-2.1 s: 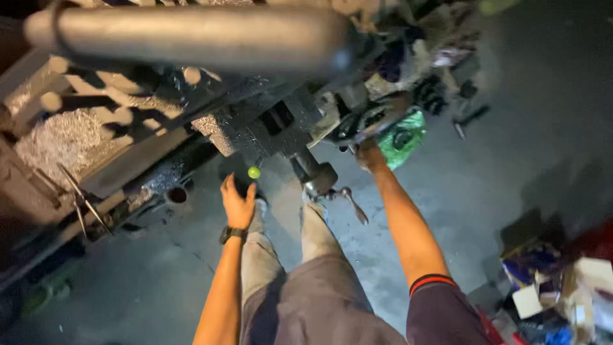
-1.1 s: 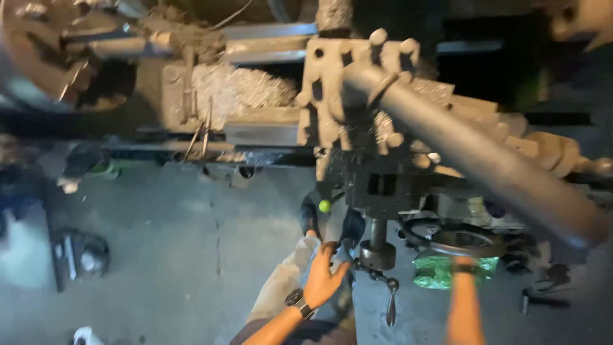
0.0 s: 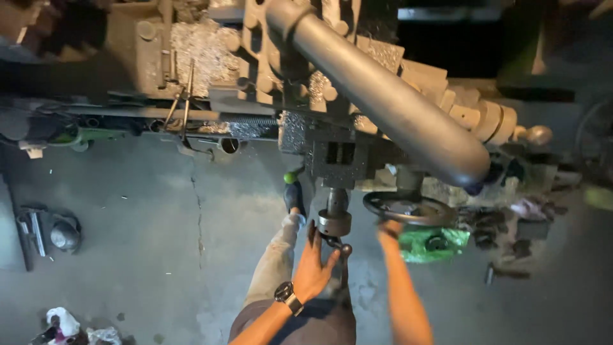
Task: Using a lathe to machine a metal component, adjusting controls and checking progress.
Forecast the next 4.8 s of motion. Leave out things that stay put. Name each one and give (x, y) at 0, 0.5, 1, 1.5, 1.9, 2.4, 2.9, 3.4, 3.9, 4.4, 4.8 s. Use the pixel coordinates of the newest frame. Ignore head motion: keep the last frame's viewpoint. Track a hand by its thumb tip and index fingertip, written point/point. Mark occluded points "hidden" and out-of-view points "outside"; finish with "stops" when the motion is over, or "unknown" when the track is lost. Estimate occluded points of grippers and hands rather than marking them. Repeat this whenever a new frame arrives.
spoked carriage handwheel: (409, 209) (389, 198) (381, 201) (380, 197) (376, 201) (366, 211) (368, 214) (350, 214) (345, 211) (339, 209) (334, 206)
cross-slide ball crank handle: (334, 242) (324, 237) (316, 239) (308, 236) (301, 240) (287, 249) (286, 254) (284, 246) stops
left hand: (341, 255)/(316, 224) (339, 258)/(301, 224) (324, 252)/(292, 231) (295, 239)/(278, 222) (315, 260)/(289, 231) (303, 268)/(281, 235) (296, 271)/(271, 243) (87, 175)/(73, 163) outside outside outside
right hand: (383, 220)/(386, 219) (361, 218)/(362, 221) (367, 210)/(368, 208) (353, 218)/(354, 219) (409, 218)/(403, 222) (403, 230)/(392, 233) (369, 217)/(371, 220) (324, 222)/(323, 226) (118, 235)/(111, 216) outside unknown

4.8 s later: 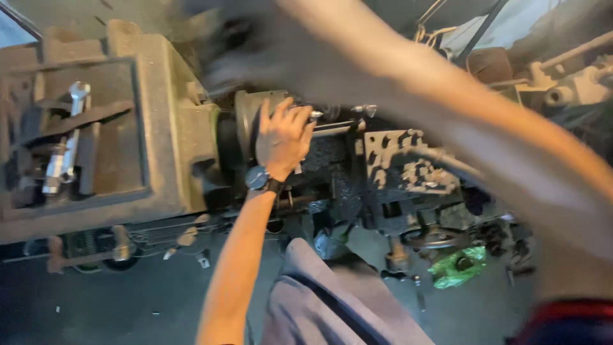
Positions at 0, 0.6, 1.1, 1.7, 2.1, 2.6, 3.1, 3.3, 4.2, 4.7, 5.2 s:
small steel camshaft: (239, 116) (379, 97) (322, 112) (338, 110) (340, 107) (337, 110) (339, 111) (338, 111) (330, 111) stops
left hand: (314, 126)/(307, 115) (315, 127)/(312, 113) (313, 126)/(310, 112) (343, 122)/(348, 91) (353, 115)/(349, 95) (354, 116)/(349, 97) (349, 119)/(349, 100) (349, 119)/(348, 100) (338, 122)/(335, 84) (372, 111)/(354, 107) (359, 115)/(364, 108)
right hand: (240, 74)/(231, 40) (402, 93)/(403, 77) (349, 103)/(345, 94) (354, 108)/(355, 96) (366, 119)/(372, 107) (372, 108)/(371, 104) (366, 108)/(364, 102) (369, 104)/(366, 103) (368, 110)/(366, 102) stops

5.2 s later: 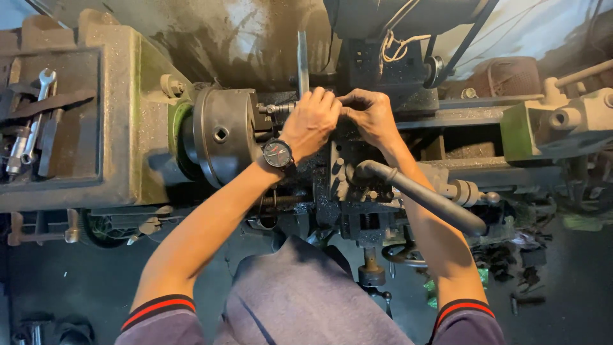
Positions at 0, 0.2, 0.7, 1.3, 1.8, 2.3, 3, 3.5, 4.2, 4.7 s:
left hand: (324, 115)/(328, 107) (305, 118)/(301, 90) (284, 112)/(289, 97) (290, 115)/(289, 102) (290, 114)/(289, 98) (289, 114)/(289, 102) stops
right hand: (338, 109)/(338, 102) (338, 107)/(339, 98) (318, 115)/(319, 98) (316, 116)/(314, 97) (317, 119)/(317, 90) (320, 117)/(314, 96) (329, 117)/(344, 97) (332, 113)/(348, 102) (341, 101)/(365, 117) (338, 98)/(350, 112)

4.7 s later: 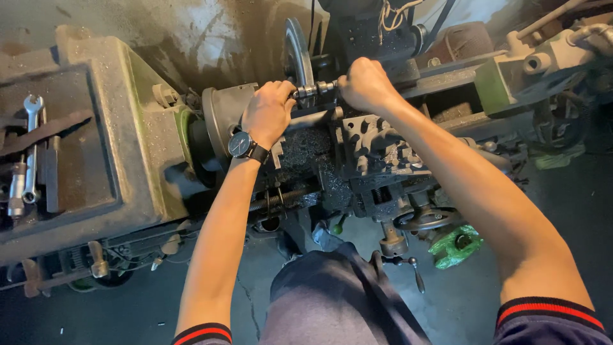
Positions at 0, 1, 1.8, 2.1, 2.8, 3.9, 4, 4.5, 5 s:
cross-slide ball crank handle: (398, 261) (398, 261) (398, 261) (398, 261) (398, 261) (398, 261) (398, 261) (398, 261) (384, 256)
small steel camshaft: (307, 91) (302, 90) (309, 91) (307, 90) (305, 95) (306, 89) (304, 92) (286, 82) (291, 84)
left hand: (294, 102)/(292, 92) (292, 101)/(289, 92) (295, 101)/(291, 92) (292, 102)/(291, 87) (288, 104)/(290, 91) (288, 98)/(287, 88) (286, 101)/(285, 91) (267, 103)/(269, 95) (259, 107)/(250, 107)
right hand: (340, 79)/(352, 91) (330, 100)/(326, 74) (396, 63)/(384, 24) (379, 89)/(374, 73) (323, 103)/(319, 84) (387, 99)/(388, 68) (431, 119)/(434, 98) (447, 236)/(446, 233) (399, 254)/(400, 262)

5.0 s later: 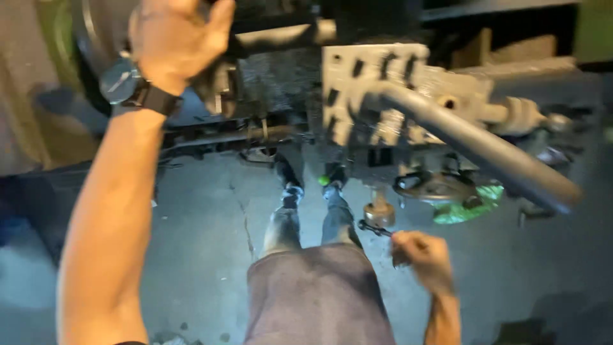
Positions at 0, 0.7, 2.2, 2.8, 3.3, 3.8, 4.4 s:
spoked carriage handwheel: (436, 188) (436, 188) (436, 188) (436, 188) (436, 188) (433, 200) (434, 198)
cross-slide ball crank handle: (378, 230) (388, 243) stops
small steel camshaft: outside outside (237, 42) (228, 45) (264, 36) (238, 12) (299, 27)
T-handle socket wrench: (261, 141) (258, 143) (454, 44) (444, 42) (512, 77) (460, 189) hidden
left hand: (224, 13)/(212, 11) (243, 11)/outside (215, 51)/(217, 35) (206, 58)/(210, 42) (236, 55)/(241, 35) (218, 61)/(227, 42) (262, 46)/(264, 28)
right hand: (395, 236)/(393, 243) (245, 130)/(248, 121) (469, 32)/(464, 45) (460, 51)/(454, 49) (537, 79)/(530, 72) (459, 203)/(461, 192) (435, 222)/(438, 223)

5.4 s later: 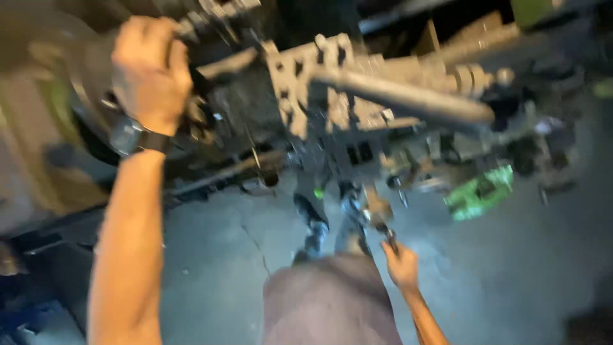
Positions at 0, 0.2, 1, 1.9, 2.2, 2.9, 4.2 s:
spoked carriage handwheel: (421, 177) (421, 177) (413, 190) (415, 187) (420, 186) (416, 186) (406, 191)
cross-slide ball crank handle: (387, 234) (384, 239) (376, 238) (376, 238) (376, 238) (376, 238) (360, 249)
small steel camshaft: (203, 17) (202, 28) (216, 37) (210, 30) (213, 25) (207, 24) (178, 12)
left hand: (181, 56)/(178, 39) (179, 53)/(174, 32) (192, 59)/(187, 42) (179, 57)/(184, 32) (179, 57)/(185, 28) (178, 41)/(168, 13) (152, 54)/(139, 20)
right hand: (387, 250)/(388, 253) (396, 252)/(393, 246) (401, 205)/(405, 209) (443, 200)/(449, 196) (453, 195)/(457, 189) (434, 210)/(451, 202) (349, 255)/(351, 269)

